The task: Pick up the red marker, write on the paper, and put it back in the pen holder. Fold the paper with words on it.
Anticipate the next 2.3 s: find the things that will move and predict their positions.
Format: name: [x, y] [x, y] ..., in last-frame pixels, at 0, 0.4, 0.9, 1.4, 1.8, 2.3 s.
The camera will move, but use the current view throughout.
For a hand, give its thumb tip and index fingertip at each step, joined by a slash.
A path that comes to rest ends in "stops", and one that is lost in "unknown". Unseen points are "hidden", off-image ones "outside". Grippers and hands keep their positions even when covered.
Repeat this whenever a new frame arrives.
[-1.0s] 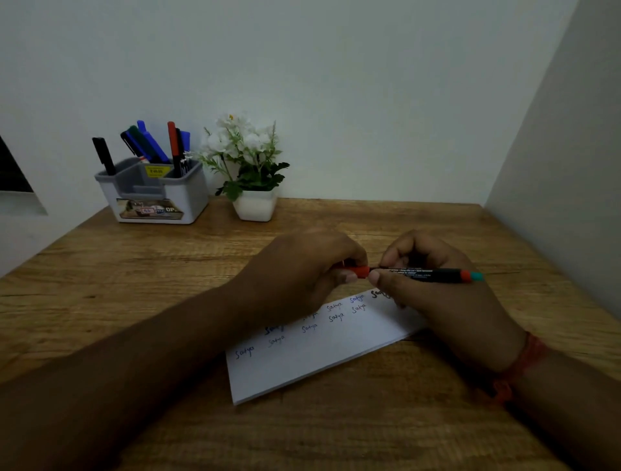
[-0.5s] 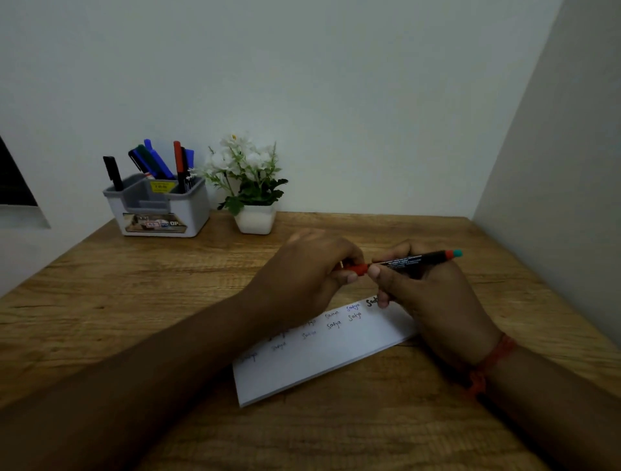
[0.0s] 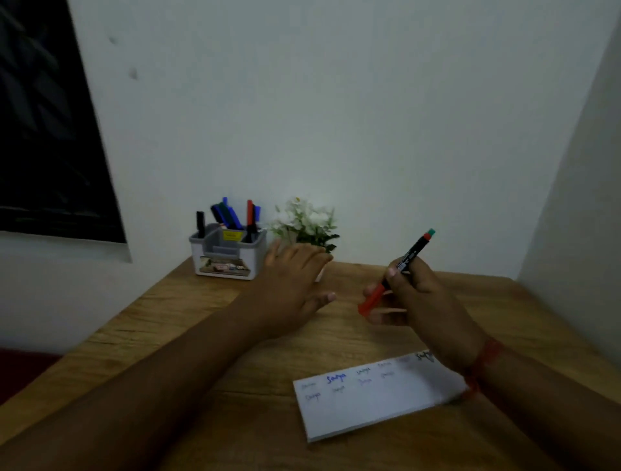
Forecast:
red marker with black barrel: [397, 273] [263, 228] [208, 220] [201, 226] stops
left hand: [336, 292]/[330, 256] [215, 285]/[203, 237] [206, 281]/[190, 234] [209, 281]/[191, 235] [236, 302]/[231, 250] [341, 363]/[330, 309]
right hand: [390, 269]/[382, 275] [267, 239]/[271, 243] [213, 208]/[224, 206] [212, 202]/[206, 198] [266, 265]/[268, 259] [417, 382]/[403, 323]

